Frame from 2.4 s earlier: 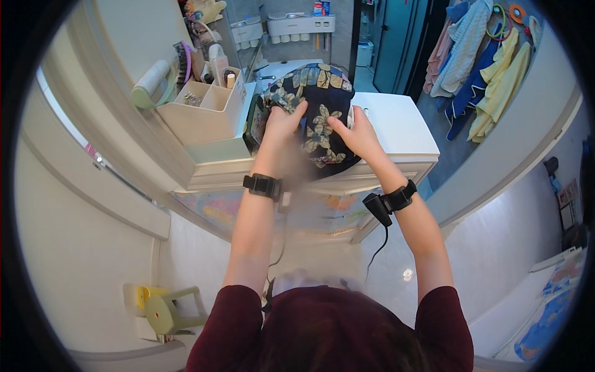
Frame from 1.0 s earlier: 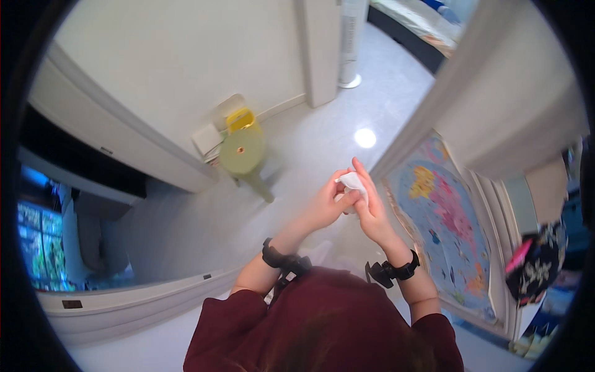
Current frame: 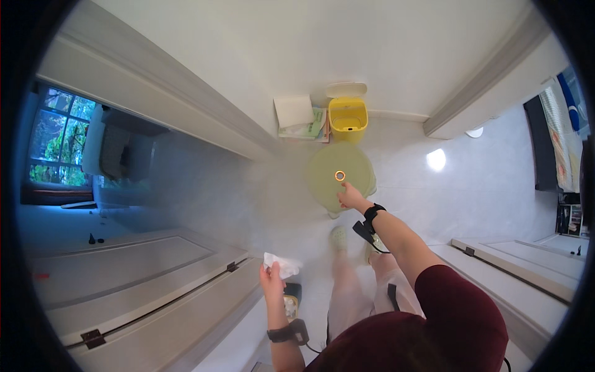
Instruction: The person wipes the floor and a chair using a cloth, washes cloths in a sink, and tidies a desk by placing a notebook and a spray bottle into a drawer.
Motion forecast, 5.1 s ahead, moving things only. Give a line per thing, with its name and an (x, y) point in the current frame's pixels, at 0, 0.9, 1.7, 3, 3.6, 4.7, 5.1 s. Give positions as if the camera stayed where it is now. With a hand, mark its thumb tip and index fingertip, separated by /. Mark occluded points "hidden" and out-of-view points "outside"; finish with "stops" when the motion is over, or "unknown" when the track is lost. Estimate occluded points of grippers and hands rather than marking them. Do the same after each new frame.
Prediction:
white wipe: (281, 265) (351, 193) (540, 130) (548, 69) (540, 54) (535, 57) (538, 47)
green plastic stool: (340, 177) (422, 199) (552, 188) (563, 110) (540, 74) (527, 69) (527, 69)
left hand: (274, 263)/(274, 260) (348, 187)/(346, 184) (542, 130)/(538, 127) (549, 68)/(546, 66) (540, 54)/(538, 52) (536, 58)/(534, 57) (539, 48)/(536, 44)
right hand: (338, 195)/(342, 186) (412, 206)/(416, 210) (552, 185)/(549, 191) (565, 108)/(565, 112) (539, 71)/(540, 74) (524, 63)/(524, 65) (528, 39)/(525, 36)

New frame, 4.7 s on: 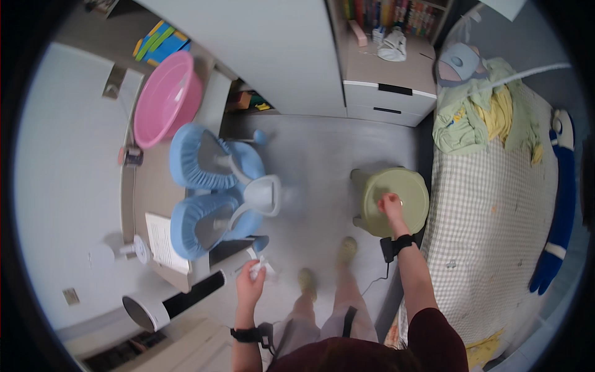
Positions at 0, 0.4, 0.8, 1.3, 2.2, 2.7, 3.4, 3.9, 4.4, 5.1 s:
white wipe: (258, 266) (227, 271) (187, 272) (213, 309) (228, 352) outside outside outside outside (233, 356)
blue desk chair: (218, 191) (219, 197) (223, 203) (236, 246) (264, 320) (286, 360) outside outside outside outside
left hand: (263, 270)/(259, 264) (229, 273)/(218, 263) (193, 273)/(171, 259) (209, 305)/(199, 289) (227, 349)/(231, 345) (247, 371)/outside outside outside outside (230, 359)/(236, 350)
right hand: (383, 193)/(384, 194) (257, 214)/(256, 200) (286, 217)/(278, 204) (297, 296)/(298, 282) (295, 353)/(301, 351) outside outside outside outside outside

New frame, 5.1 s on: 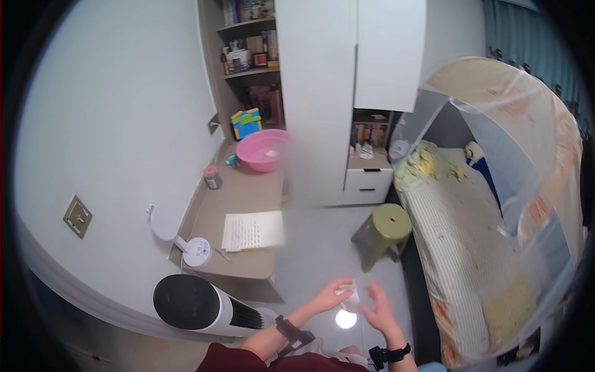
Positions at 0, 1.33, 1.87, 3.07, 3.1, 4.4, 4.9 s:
white wipe: (349, 296) (272, 184) (265, 176) (276, 159) (275, 159) (266, 169) (266, 169)
pink plastic basin: (264, 150) (264, 150) (265, 149) (243, 195) (243, 196) (249, 172) (249, 172)
left hand: (349, 293)/(351, 283) (264, 196)/(261, 197) (252, 187)/(251, 190) (254, 215)/(256, 218) (252, 216)/(254, 220) (282, 154)/(280, 153) (279, 155)/(274, 151)
right hand: (359, 307)/(371, 284) (278, 181)/(274, 177) (274, 169)/(267, 168) (282, 155)/(278, 151) (281, 155)/(277, 151) (287, 150)/(286, 150) (308, 152)/(308, 150)

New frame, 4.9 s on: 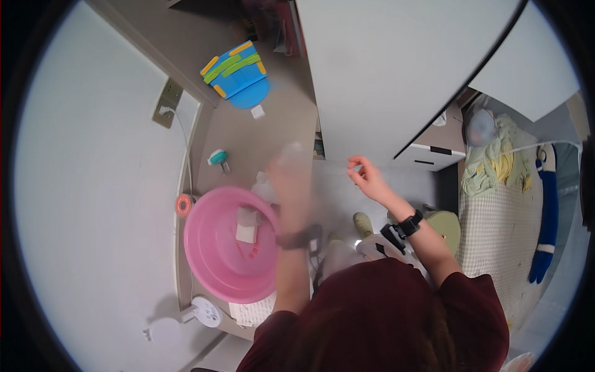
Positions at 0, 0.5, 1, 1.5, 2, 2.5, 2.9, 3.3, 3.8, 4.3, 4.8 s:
small crumpled tissue scrap: (292, 152) (266, 157) (266, 157) hidden hidden hidden hidden hidden hidden hidden hidden
pair of white socks: (440, 119) (440, 119) (440, 119) (440, 119) (440, 118) (438, 119) (427, 121) (441, 131) (442, 132) (453, 140) (448, 140)
white drinking straw: hidden hidden hidden hidden (428, 111) (428, 111) (428, 111) (428, 111) (428, 111) (428, 111) (426, 134)
left hand: (292, 164)/(281, 154) (367, 155)/(353, 135) (429, 169)/(429, 153) (431, 134)/(426, 119) (431, 136)/(433, 125) (429, 127)/(433, 117) (417, 128)/(415, 119) (428, 138)/(431, 131) (438, 138)/(435, 128) (434, 136)/(434, 129) (427, 142)/(428, 139)
right hand: (350, 172)/(350, 163) (430, 182)/(431, 176) (467, 186)/(467, 182) (453, 161)/(454, 160) (452, 129)/(457, 122) (445, 128)/(446, 126) (445, 134)/(446, 134) (442, 139)/(438, 139) (442, 133)/(438, 134) (454, 145)/(451, 142) (449, 143)/(446, 145)

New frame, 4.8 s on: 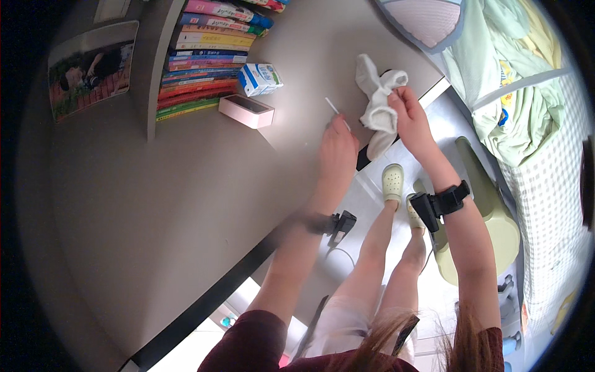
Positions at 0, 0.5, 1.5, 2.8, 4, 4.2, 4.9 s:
pair of white socks: (380, 100) (362, 106) (366, 103) (491, 358) outside outside outside
white drinking straw: (337, 113) (287, 134) (246, 88) hidden outside outside hidden
blue and white milk carton: (260, 79) (260, 79) (277, 85) (430, 334) outside outside outside
left hand: (350, 136)/(346, 126) (307, 139)/(301, 139) (284, 85)/(263, 93) (416, 340)/(410, 324) outside outside outside
right hand: (391, 96)/(389, 100) (373, 100)/(379, 100) (378, 99)/(384, 99) (486, 365)/(486, 362) outside outside outside

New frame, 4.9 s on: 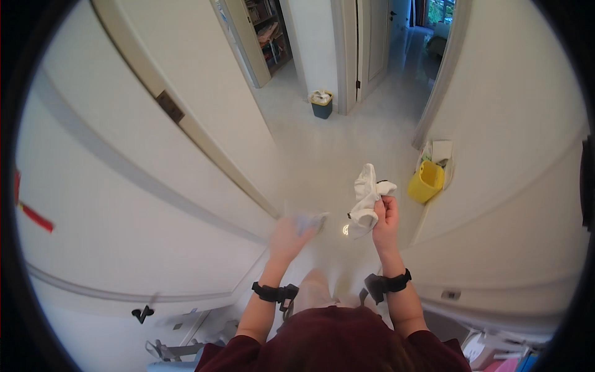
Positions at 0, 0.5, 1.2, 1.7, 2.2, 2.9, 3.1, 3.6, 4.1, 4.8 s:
pair of white socks: (367, 198) (321, 61) (208, 10) (144, 39) (114, 89) (116, 86) (116, 86) hidden hidden hidden
white drinking straw: hidden hidden hidden hidden (142, 67) (147, 66) (148, 66) (225, 65) (293, 76) (289, 96)
blue and white milk carton: (311, 223) (301, 91) (212, 41) (169, 49) (153, 60) (148, 63) (159, 60) (235, 47) (308, 73) (313, 87)
left hand: (312, 230)/(298, 223) (302, 96)/(291, 94) (215, 43)/(203, 47) (170, 51)/(161, 56) (157, 57)/(150, 64) (151, 62)/(144, 69) (161, 59)/(154, 65) (231, 46)/(231, 51) (291, 76)/(292, 79) (283, 98)/(279, 101)
right hand: (379, 201)/(377, 201) (328, 58)/(329, 61) (211, 3)/(213, 6) (147, 34)/(148, 36) (115, 82)/(116, 85) (121, 73)/(119, 76) (145, 58)/(143, 60) (235, 44)/(234, 47) (307, 69)/(317, 73) (311, 88)/(319, 86)

